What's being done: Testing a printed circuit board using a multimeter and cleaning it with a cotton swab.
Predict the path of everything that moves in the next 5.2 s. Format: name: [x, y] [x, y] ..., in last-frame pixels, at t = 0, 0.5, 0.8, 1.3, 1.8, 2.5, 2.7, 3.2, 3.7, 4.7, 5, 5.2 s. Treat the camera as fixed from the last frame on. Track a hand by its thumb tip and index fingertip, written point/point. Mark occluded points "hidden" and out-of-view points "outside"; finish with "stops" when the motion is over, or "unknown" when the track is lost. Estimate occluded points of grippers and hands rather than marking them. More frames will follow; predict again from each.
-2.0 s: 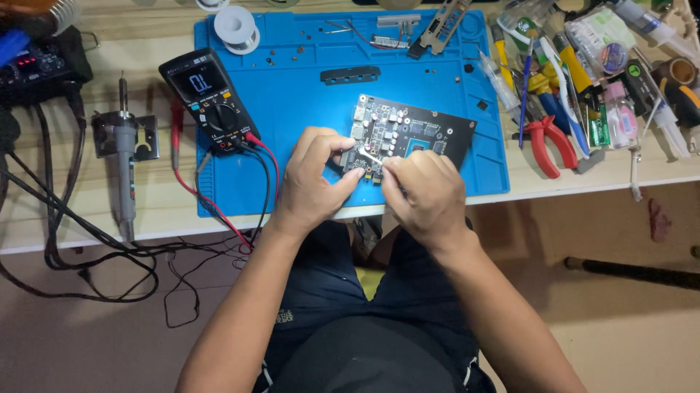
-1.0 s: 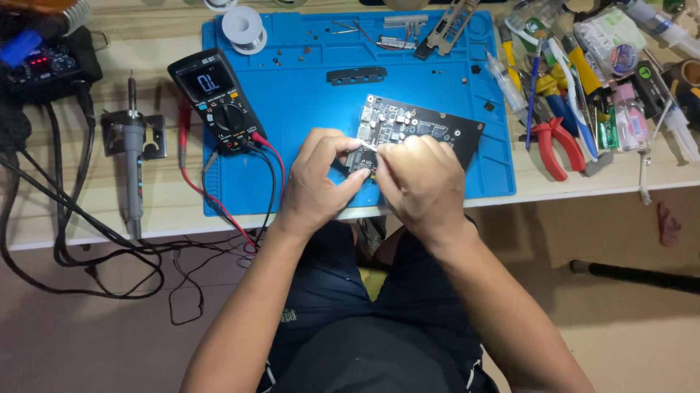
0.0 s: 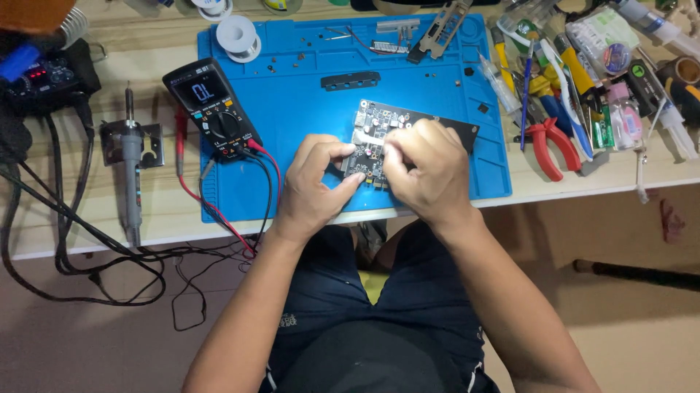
white cotton swab: [378, 141] [377, 139] [380, 112] [377, 115] [382, 116] [356, 168] [358, 163] [356, 167] [370, 143] [380, 135] stops
right hand: [390, 140]/[385, 142] [386, 140]/[381, 146] [395, 122]/[388, 127] [393, 121]/[386, 120] [395, 120]/[390, 120] [370, 164]/[366, 170] [368, 162]/[366, 167] [374, 157]/[368, 162] [384, 146]/[378, 148] [393, 136]/[396, 142] [396, 132]/[399, 145] [389, 131]/[390, 143]

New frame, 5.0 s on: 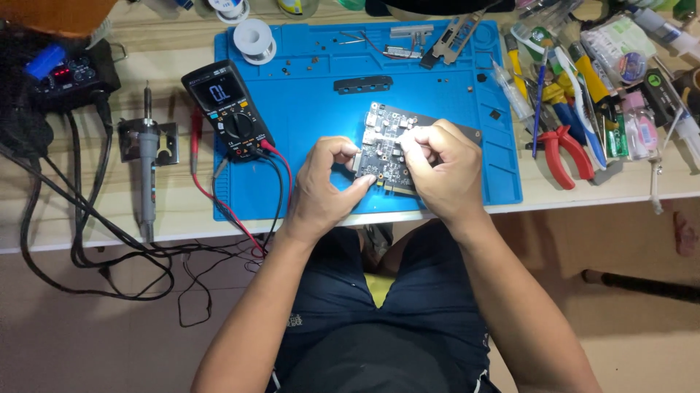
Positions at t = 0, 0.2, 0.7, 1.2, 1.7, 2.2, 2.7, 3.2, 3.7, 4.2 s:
white cotton swab: [395, 140] [390, 138] [386, 147] [389, 145] [387, 129] [385, 149] [386, 149] [388, 147] [378, 148] [382, 137]
right hand: [407, 137]/[410, 149] [400, 136]/[401, 148] [397, 144]/[398, 151] [397, 145]/[395, 152] [403, 126]/[398, 134] [389, 146]/[393, 153] [390, 148]/[395, 156] [396, 146]/[395, 155] [389, 147]/[388, 155] [399, 140]/[390, 147]

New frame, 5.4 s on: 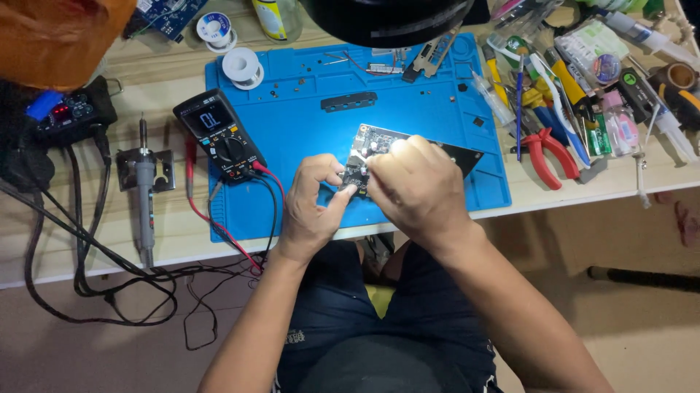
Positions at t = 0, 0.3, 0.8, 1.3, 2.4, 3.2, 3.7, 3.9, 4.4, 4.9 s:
black graphics card circuit board: [409, 169] [413, 170] [410, 169] [407, 165] [410, 170] [397, 165] [374, 157] [355, 156] [341, 143] [357, 159]
white cotton swab: [363, 158] [385, 168] [372, 161] [377, 146] [381, 150] [376, 153] [442, 186] [476, 184] [466, 186] [449, 182]
left hand: [356, 184]/[336, 184] [356, 183]/[337, 180] [354, 184]/[337, 154] [354, 184]/[342, 147] [355, 187]/[346, 152] [356, 194]/[335, 154] [331, 168]/[303, 134] [311, 138]/[278, 100] [371, 103]/[374, 51] [401, 140]/[407, 116]
right hand: [374, 161]/[384, 178] [397, 167]/[396, 176] [385, 162]/[386, 172] [394, 146]/[389, 154] [396, 150]/[385, 156] [387, 151]/[378, 155] [447, 186]/[448, 185] [475, 183]/[477, 183] [469, 187]/[470, 184] [453, 181]/[453, 182]

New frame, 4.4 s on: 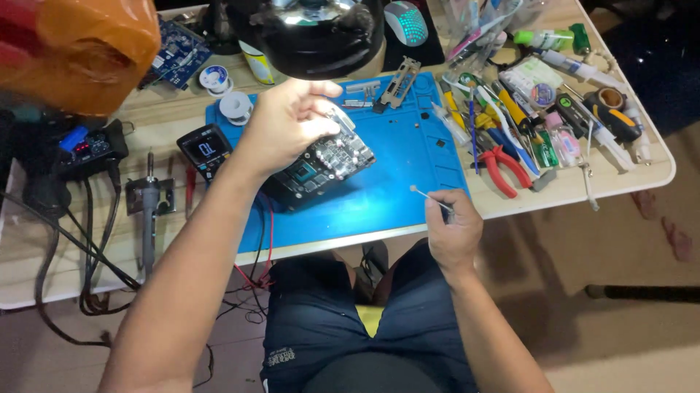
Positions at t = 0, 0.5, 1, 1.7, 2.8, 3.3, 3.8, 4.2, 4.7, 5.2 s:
black graphics card circuit board: [315, 162] [333, 177] [333, 175] [330, 202] [343, 226] [340, 228] [337, 228] [338, 228] [339, 226] [343, 217]
white cotton swab: [428, 196] [412, 193] [397, 162] [409, 181] [412, 226] [409, 235] [403, 236] [403, 248] [403, 234] [416, 228]
left hand: [338, 129]/[337, 88] [370, 160]/[374, 140] [367, 161]/[373, 133] [367, 189]/[373, 183] [381, 239]/[385, 237] [379, 243]/[383, 241] [378, 246]/[381, 245] [378, 245]/[380, 244] [380, 244]/[382, 244] [379, 227]/[384, 229]
right hand: [430, 197]/[431, 194] [416, 192]/[416, 193] [403, 165]/[402, 165] [416, 183]/[414, 187] [416, 224]/[415, 229] [412, 234]/[412, 241] [409, 240]/[409, 248] [408, 244]/[410, 254] [409, 235]/[405, 238] [423, 226]/[416, 228]

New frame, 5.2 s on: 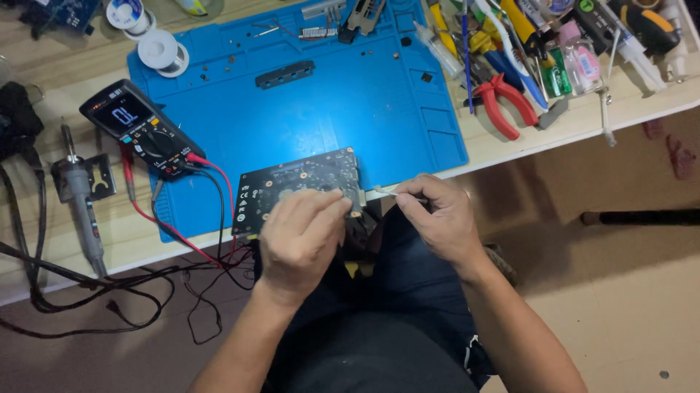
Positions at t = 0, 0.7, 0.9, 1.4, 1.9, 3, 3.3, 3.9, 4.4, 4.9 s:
black graphics card circuit board: [297, 193] [277, 176] [260, 178] [245, 182] [244, 176] [259, 165] [262, 160] [266, 164] stops
white cotton swab: [390, 193] [338, 168] [285, 180] [250, 188] [255, 183] [263, 180] [266, 170] [263, 170] [264, 167] [284, 148]
left hand: [344, 200]/[349, 202] [264, 189]/[257, 190] [248, 194]/[238, 196] [236, 197]/[223, 201] [238, 185]/[222, 191] [241, 174]/[220, 173] [246, 168]/[228, 169] [252, 171]/[233, 174] [248, 173]/[230, 177] [252, 170]/[237, 178]
right hand: [399, 191]/[391, 193] [346, 178]/[339, 169] [300, 182]/[286, 181] [275, 194]/[259, 196] [274, 199]/[262, 201] [281, 184]/[285, 211] [287, 171]/[282, 189] [278, 182]/[273, 183] [283, 184]/[276, 183] [304, 161]/[287, 163]

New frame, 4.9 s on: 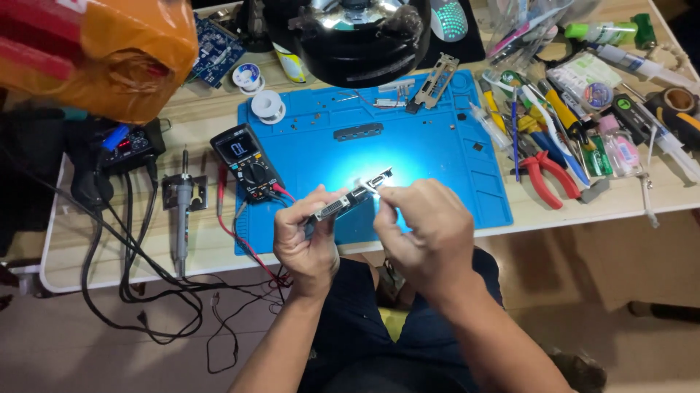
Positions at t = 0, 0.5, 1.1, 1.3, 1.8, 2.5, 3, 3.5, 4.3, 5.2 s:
black graphics card circuit board: [349, 203] [358, 197] [373, 200] [372, 200] [381, 206] [381, 210] [381, 211] [382, 213] stops
white cotton swab: [372, 190] [403, 198] [406, 197] [407, 191] [446, 173] [449, 170] [454, 160] hidden hidden hidden
left hand: [339, 204]/[325, 208] [319, 185]/[311, 178] [337, 170]/[338, 170] [336, 170]/[335, 169] [345, 182]/[347, 171] [342, 187]/[343, 176] [342, 187]/[339, 170] [346, 189]/[341, 169] [345, 184]/[342, 166] [381, 215]/[347, 170]
right hand: [384, 202]/[373, 202] [423, 205]/[412, 199] [414, 199]/[409, 196] [422, 196]/[414, 192] [454, 174]/[450, 171] [454, 175]/[451, 167] [460, 165]/[459, 162] [477, 205]/[471, 205] [406, 316]/[411, 311] [398, 329]/[401, 322]

